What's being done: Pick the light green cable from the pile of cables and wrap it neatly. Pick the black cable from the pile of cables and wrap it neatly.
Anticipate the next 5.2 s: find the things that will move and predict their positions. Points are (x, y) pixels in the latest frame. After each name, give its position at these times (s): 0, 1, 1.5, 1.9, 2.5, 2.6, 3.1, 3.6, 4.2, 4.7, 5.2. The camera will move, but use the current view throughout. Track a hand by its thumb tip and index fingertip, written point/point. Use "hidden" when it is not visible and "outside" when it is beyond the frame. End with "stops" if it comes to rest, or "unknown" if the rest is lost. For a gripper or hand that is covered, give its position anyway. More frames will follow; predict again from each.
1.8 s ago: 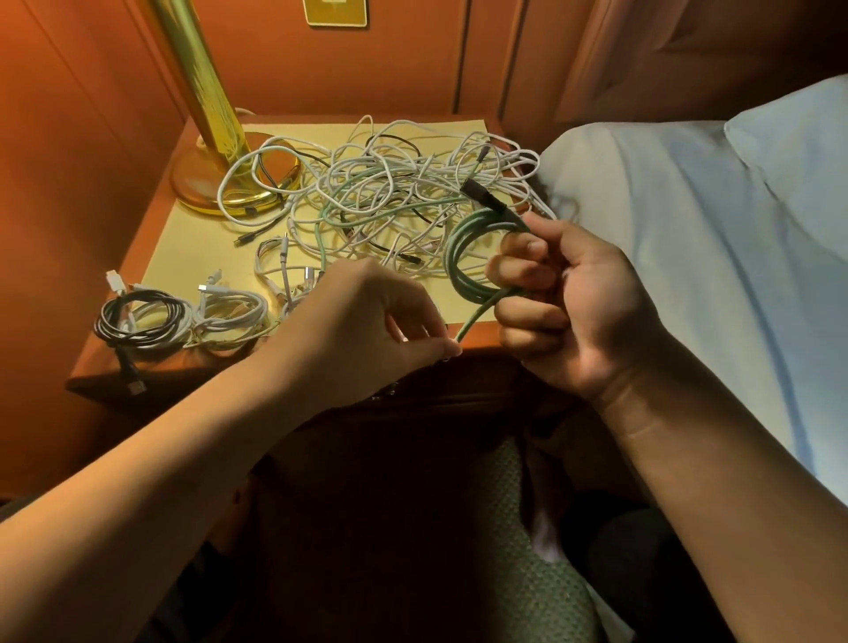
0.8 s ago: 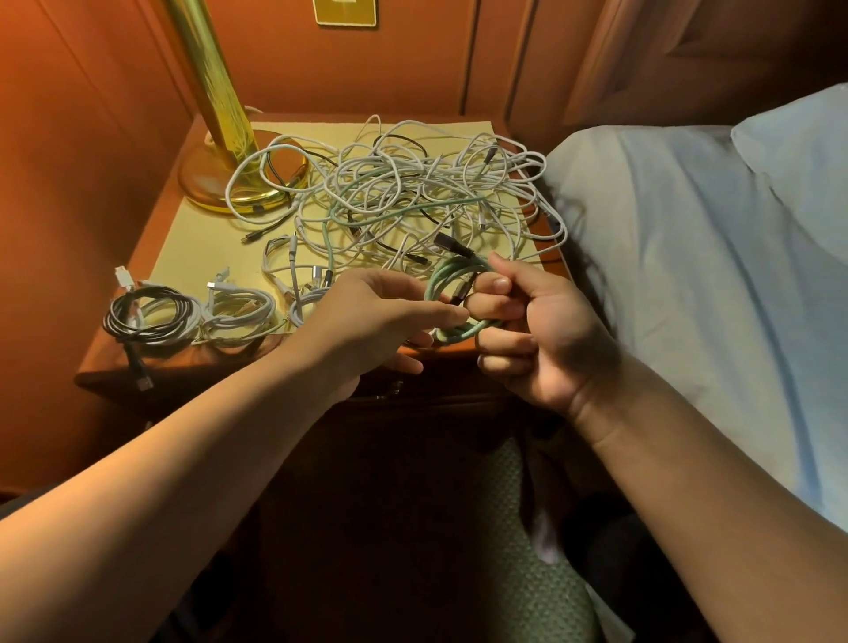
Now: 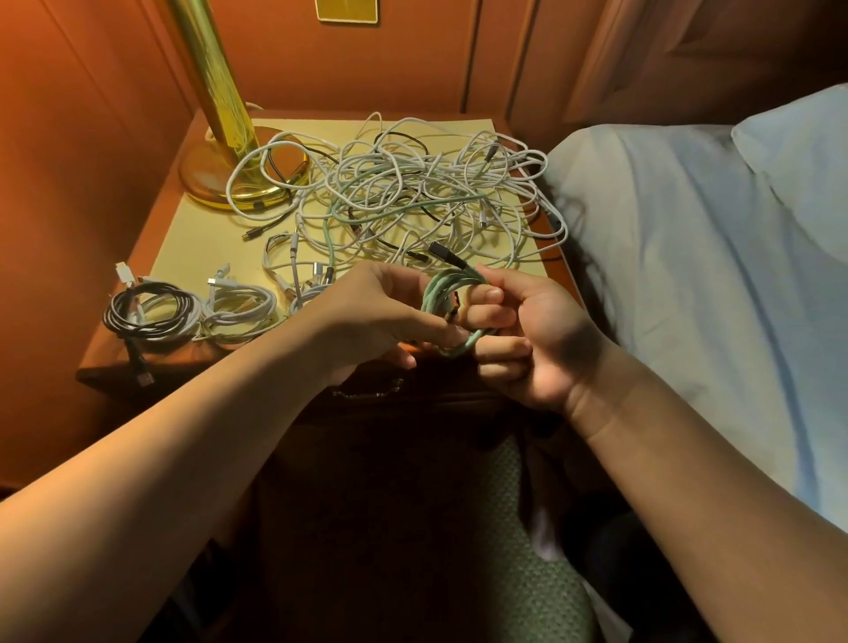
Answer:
light green cable: (450, 308) (443, 293) (426, 257) (393, 238) (415, 240) (420, 250) (418, 290) (422, 309) stops
left hand: (461, 344)/(456, 323) (444, 278)/(413, 327) (424, 251)/(393, 315) (408, 255)/(373, 321) (426, 260)/(389, 309) (415, 245)/(383, 295) (393, 254)/(375, 289) (408, 268)/(375, 291) (409, 200)/(378, 215) (401, 238)/(413, 231) (378, 217)/(380, 174)
right hand: (478, 267)/(500, 298) (449, 231)/(463, 286) (414, 203)/(425, 242) (378, 212)/(417, 236) (409, 205)/(436, 255) (418, 200)/(437, 245) (447, 276)/(431, 296) (447, 288)/(447, 299) (460, 236)/(463, 237) (417, 218)/(409, 223) (406, 199)/(426, 232)

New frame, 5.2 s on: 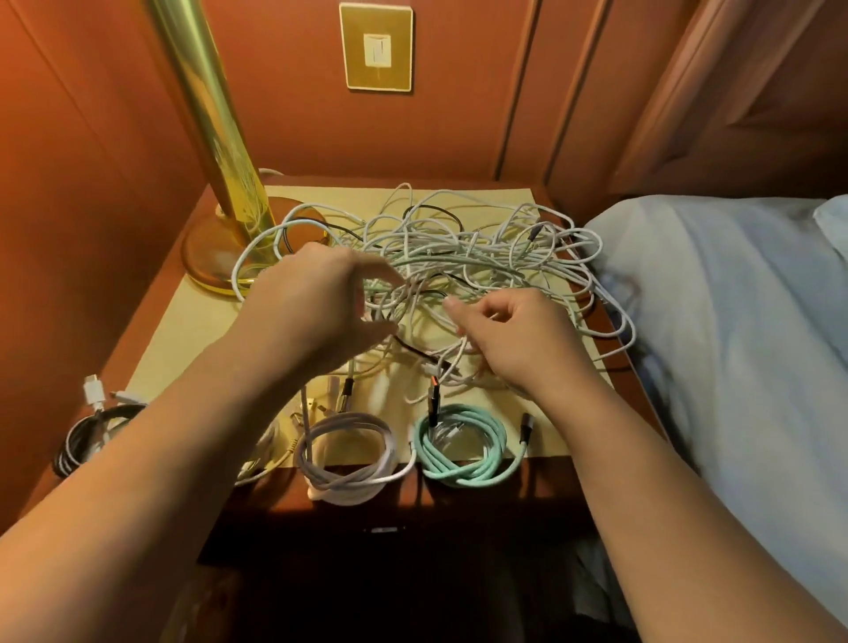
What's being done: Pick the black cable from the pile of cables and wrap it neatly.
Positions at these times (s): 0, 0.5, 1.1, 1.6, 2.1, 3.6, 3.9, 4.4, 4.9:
black cable: (413, 347) (413, 347) (399, 352) (417, 253) (403, 272) (380, 214) (382, 211) (444, 260) (335, 181)
left hand: (410, 324)/(415, 271) (367, 296)/(427, 314) (410, 350)/(414, 330) (401, 272)/(405, 270) (381, 246)/(408, 248) (334, 179)/(287, 218) (340, 181)/(326, 190) (445, 305)/(438, 285) (297, 119)/(310, 144)
right hand: (445, 299)/(466, 335) (443, 303)/(443, 305) (439, 311)/(440, 305) (434, 308)/(431, 286) (399, 309)/(406, 292) (423, 284)/(425, 254) (416, 292)/(414, 297) (427, 297)/(427, 282) (430, 297)/(440, 293)

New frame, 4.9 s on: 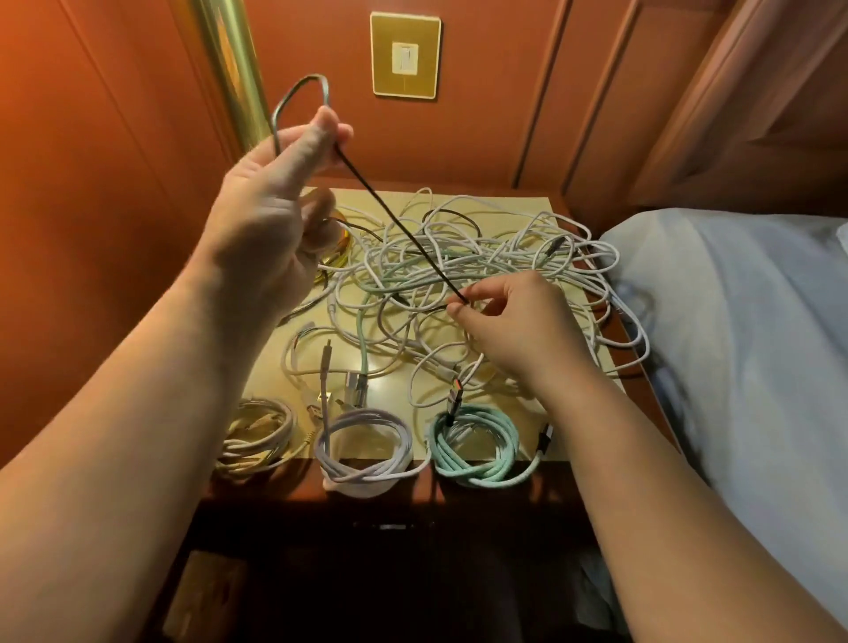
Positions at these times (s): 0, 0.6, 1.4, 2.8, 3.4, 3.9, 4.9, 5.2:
black cable: (364, 183) (428, 267) (413, 203) (573, 524) (495, 537) (453, 425) (461, 481) (459, 422)
left hand: (333, 122)/(344, 146) (457, 271)/(444, 277) (428, 198)/(418, 225) (572, 537)/(500, 620) (500, 354)/(426, 431) (431, 301)/(500, 323) (527, 402)/(461, 506) (448, 336)/(501, 357)
right hand: (448, 299)/(458, 296) (458, 278)/(466, 275) (478, 251)/(475, 282) (566, 482)/(518, 450) (487, 449)/(491, 536) (472, 511)/(495, 602) (533, 415)/(532, 484) (502, 431)/(518, 511)

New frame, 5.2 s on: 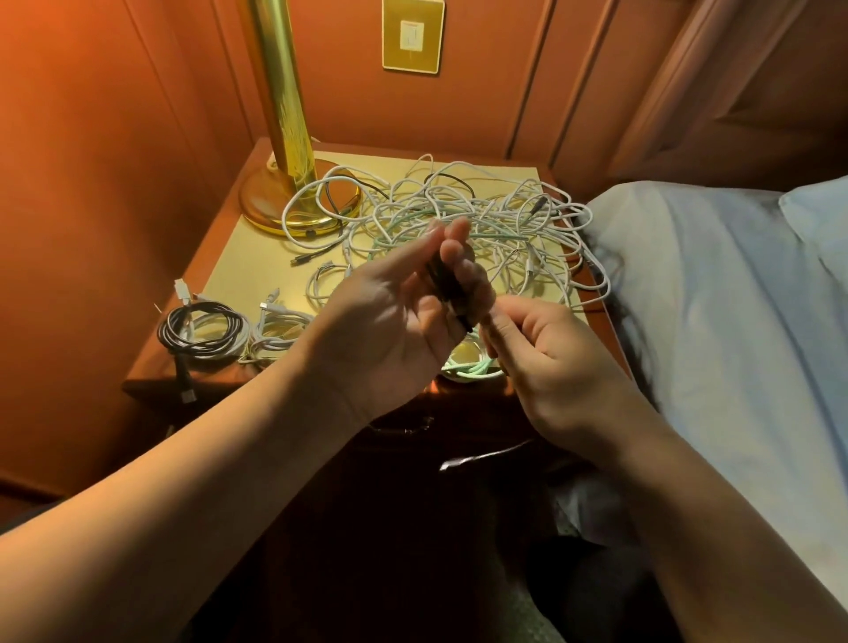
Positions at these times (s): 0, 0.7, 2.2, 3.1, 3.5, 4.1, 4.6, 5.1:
black cable: (450, 289) (455, 289) (409, 323) (425, 328) (419, 325) (437, 335) (442, 345) (454, 384)
left hand: (445, 224)/(478, 229) (466, 266)/(470, 315) (415, 262)/(378, 300) (417, 278)/(381, 308) (418, 268)/(378, 303) (435, 277)/(397, 317) (456, 276)/(413, 306) (492, 323)/(439, 358)
right hand: (481, 306)/(490, 359) (488, 311)/(504, 359) (478, 317)/(473, 352) (449, 327)/(430, 342) (443, 327)/(415, 334) (406, 378)/(400, 384) (411, 432)/(402, 365) (418, 475)/(420, 427)

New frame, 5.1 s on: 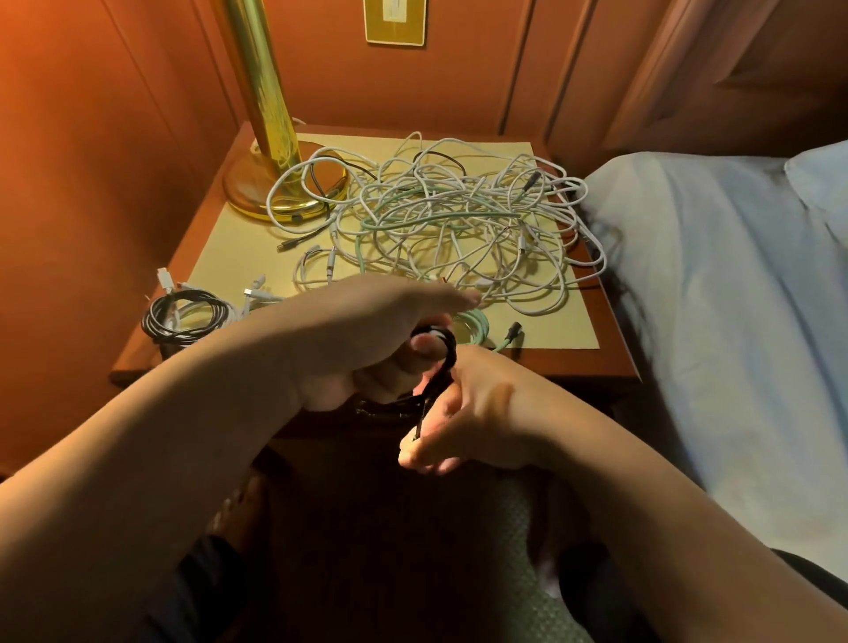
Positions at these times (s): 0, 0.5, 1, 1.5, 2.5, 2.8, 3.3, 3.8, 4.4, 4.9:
black cable: (439, 365) (445, 338) (438, 330) (427, 351) (435, 267) (432, 271) (430, 272) (460, 262) (534, 270) (554, 346)
left hand: (476, 300)/(419, 338) (475, 250)/(448, 326) (454, 214)/(458, 285) (449, 249)/(452, 297) (443, 306)/(442, 297) (430, 316)/(430, 276) (462, 302)/(420, 251) (445, 256)/(415, 300) (514, 275)/(473, 318) (554, 327)/(520, 311)
right hand: (405, 458)/(409, 410) (448, 329)/(456, 332) (441, 327)/(443, 317) (430, 293)/(432, 345) (473, 249)/(478, 274) (467, 255)/(471, 277) (462, 271)/(464, 288) (488, 232)/(493, 261) (558, 239)/(533, 268) (568, 318)/(572, 330)

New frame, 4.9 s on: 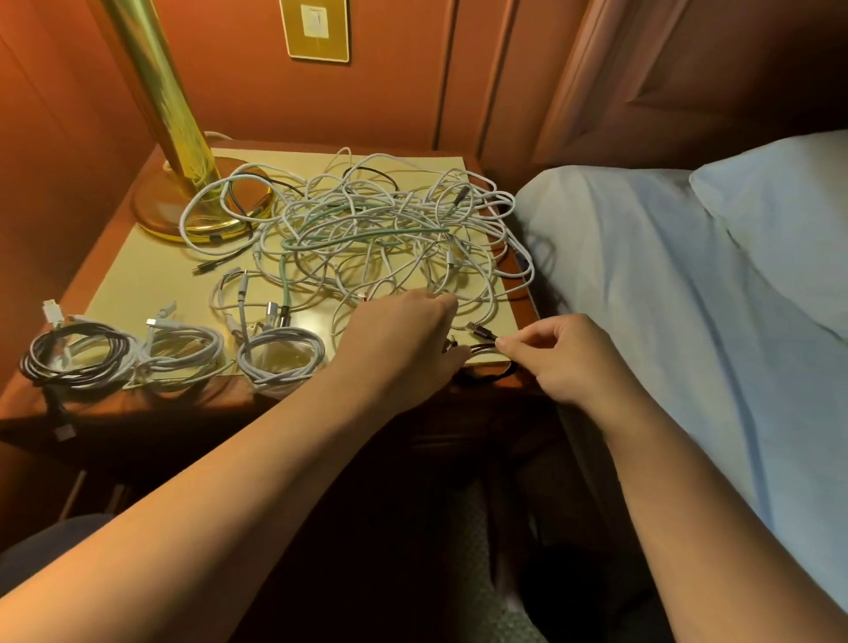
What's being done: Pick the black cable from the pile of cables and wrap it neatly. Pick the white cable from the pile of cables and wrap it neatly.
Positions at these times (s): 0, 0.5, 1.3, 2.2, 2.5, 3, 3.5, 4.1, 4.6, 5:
white cable: hidden hidden (371, 254) (307, 184) (313, 189) (324, 152) (301, 151) (268, 173) (302, 197) (270, 190)
left hand: (476, 342)/(443, 327) (454, 328)/(426, 320) (361, 232)/(346, 242) (275, 193)/(278, 198) (293, 179)/(252, 193) (286, 173)/(245, 180) (325, 181)/(326, 183) (322, 194)/(284, 208) (325, 202)/(320, 233) (307, 188)/(296, 219)
right hand: (494, 331)/(500, 342) (500, 309)/(511, 320) (428, 229)/(441, 242) (326, 199)/(346, 167) (328, 199)/(325, 192) (344, 197)/(351, 195) (322, 199)/(332, 202) (334, 207)/(338, 208) (324, 215)/(329, 209) (333, 211)/(346, 221)

